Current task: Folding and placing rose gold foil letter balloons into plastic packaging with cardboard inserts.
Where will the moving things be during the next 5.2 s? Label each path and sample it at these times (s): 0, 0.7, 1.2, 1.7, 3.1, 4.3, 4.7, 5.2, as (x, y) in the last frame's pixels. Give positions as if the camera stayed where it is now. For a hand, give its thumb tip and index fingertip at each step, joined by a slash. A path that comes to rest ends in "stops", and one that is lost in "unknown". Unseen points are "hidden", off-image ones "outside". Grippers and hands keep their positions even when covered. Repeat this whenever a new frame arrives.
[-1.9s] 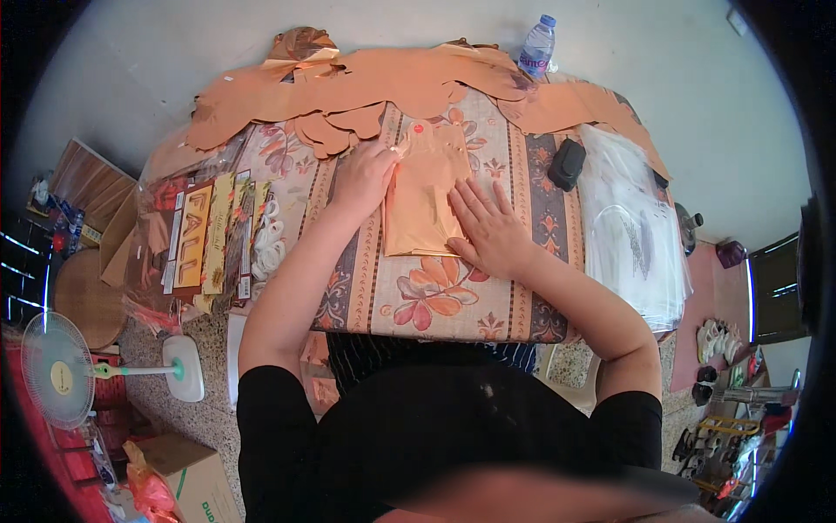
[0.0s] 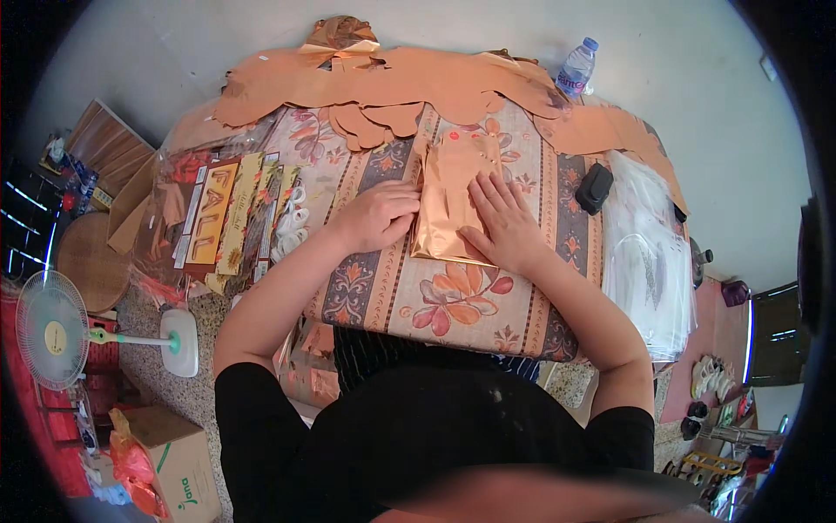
left hand: (411, 218)/(420, 206) (426, 210)/(420, 168) (401, 214)/(411, 196) (410, 216)/(419, 204) (409, 200)/(404, 188) (420, 193)/(412, 160) (419, 193)/(416, 160) (431, 210)/(427, 189)

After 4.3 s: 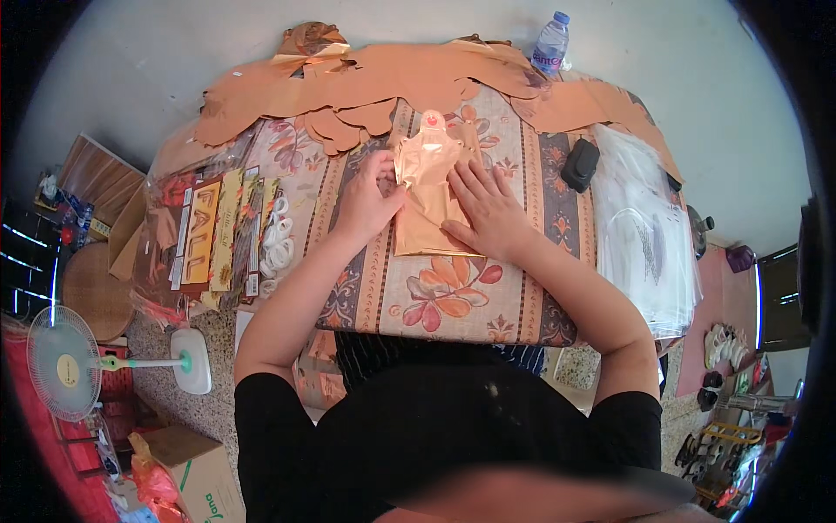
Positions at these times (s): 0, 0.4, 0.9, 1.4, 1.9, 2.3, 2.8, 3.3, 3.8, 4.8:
left hand: (403, 189)/(391, 157) (401, 190)/(393, 156) (414, 206)/(408, 185) (416, 212)/(407, 185) (417, 211)/(409, 184) (416, 210)/(411, 184) (418, 212)/(410, 185) (417, 211)/(410, 185) stops

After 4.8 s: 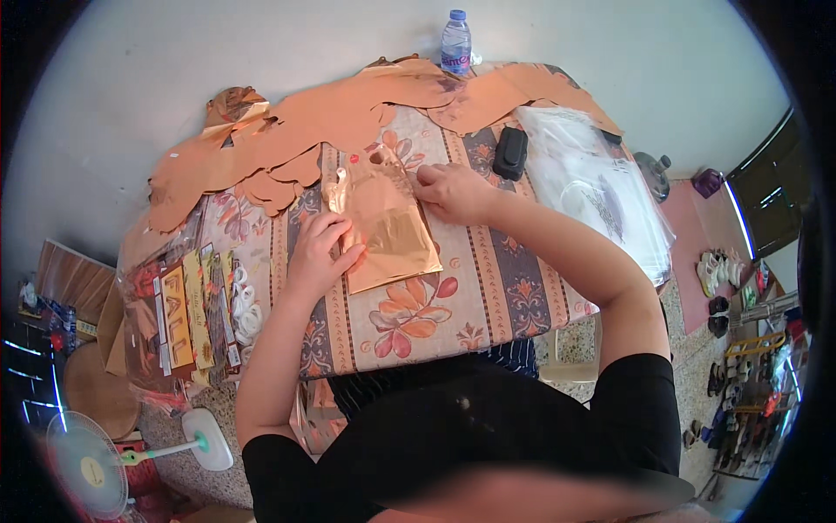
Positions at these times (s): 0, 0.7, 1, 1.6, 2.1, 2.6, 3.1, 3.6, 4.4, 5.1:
rose gold foil balloon: (381, 220) (382, 221) (383, 222) (383, 222) (382, 219) (389, 248) (396, 266) (400, 280) (410, 290) (404, 297)
left hand: (360, 249)/(348, 226) (361, 247)/(349, 224) (362, 247)/(349, 223) (363, 249)/(350, 226) (356, 245)/(344, 222) (342, 232)/(341, 235) (346, 248)/(339, 235) (353, 270)/(356, 265) (381, 295)/(382, 291) (379, 308)/(379, 294)
right hand: (430, 204)/(416, 192) (398, 186)/(416, 185) (398, 193)/(414, 186) (399, 186)/(407, 184) (408, 195)/(409, 189) (410, 212)/(406, 208) (422, 224)/(418, 218) (432, 242)/(426, 235) (455, 258)/(442, 250) (404, 281)/(391, 239)

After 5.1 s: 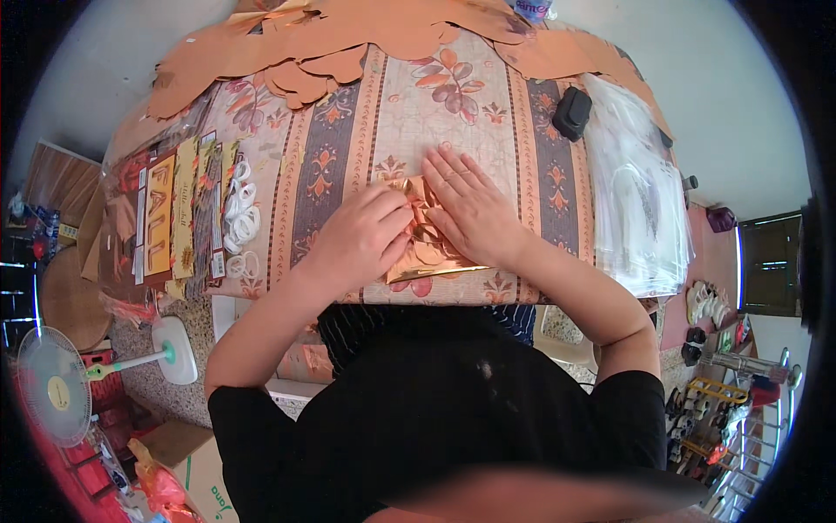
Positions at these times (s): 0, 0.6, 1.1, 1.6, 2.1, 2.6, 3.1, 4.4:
left hand: (400, 235)/(406, 219) (397, 241)/(402, 225) (393, 230)/(394, 220) (373, 213)/(373, 205) (364, 200)/(362, 194) (370, 199)/(367, 194) (379, 203)/(378, 190) (380, 211)/(383, 206)
right hand: (434, 210)/(430, 162) (456, 198)/(452, 150) (423, 235)/(424, 174) stops

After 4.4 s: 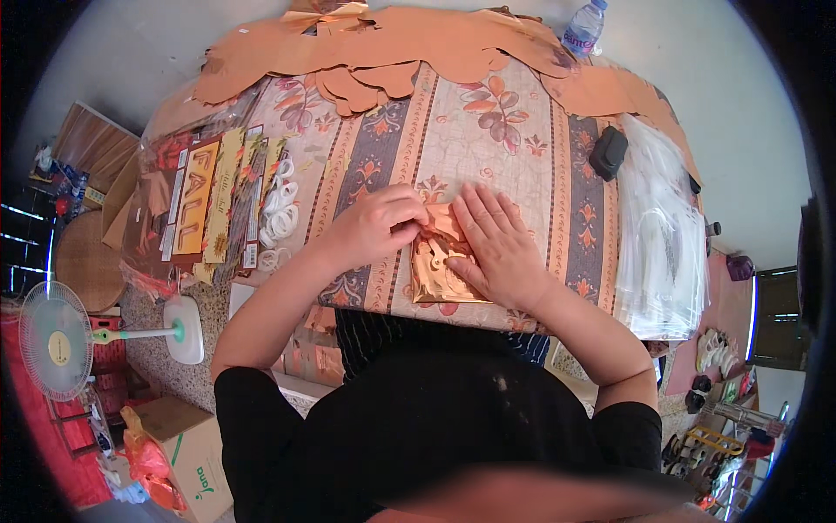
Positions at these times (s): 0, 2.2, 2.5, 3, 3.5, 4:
left hand: (415, 227)/(419, 222) (407, 257)/(418, 247) (414, 230)/(418, 218) (404, 239)/(414, 231) (399, 258)/(424, 237) (392, 279)/(420, 257)
right hand: (451, 260)/(462, 198) (449, 263)/(438, 216) unknown

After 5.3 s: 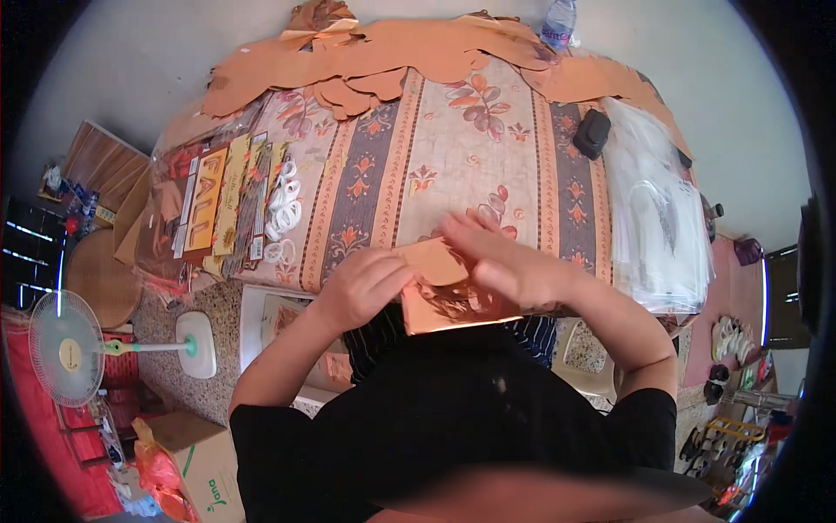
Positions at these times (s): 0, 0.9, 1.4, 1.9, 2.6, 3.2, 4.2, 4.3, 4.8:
rose gold foil balloon: (455, 281) (473, 135) (488, 134) (481, 139) (483, 138) (543, 111) (560, 101) (575, 98) (516, 121)
cardboard insert with FALL print and grey back: (204, 200) (204, 200) (204, 200) (204, 200) (197, 198) (352, 133) (329, 70) (358, 98) (454, 193)
left hand: (401, 284)/(411, 270) (443, 179)/(447, 187) (331, 185)/(311, 161) (264, 161)/(241, 130) (220, 137)/(216, 136) (310, 80)/(307, 78) (273, 109)/(275, 102) (304, 120)/(306, 114) (342, 165)/(340, 155)
right hand: (474, 281)/(447, 225) (478, 171)/(476, 179) (492, 172)/(493, 175) (486, 183)/(486, 182) (490, 176)/(493, 183) (539, 156)/(532, 152) (553, 137)/(546, 140) (563, 132)/(554, 133) (522, 163)/(514, 164)

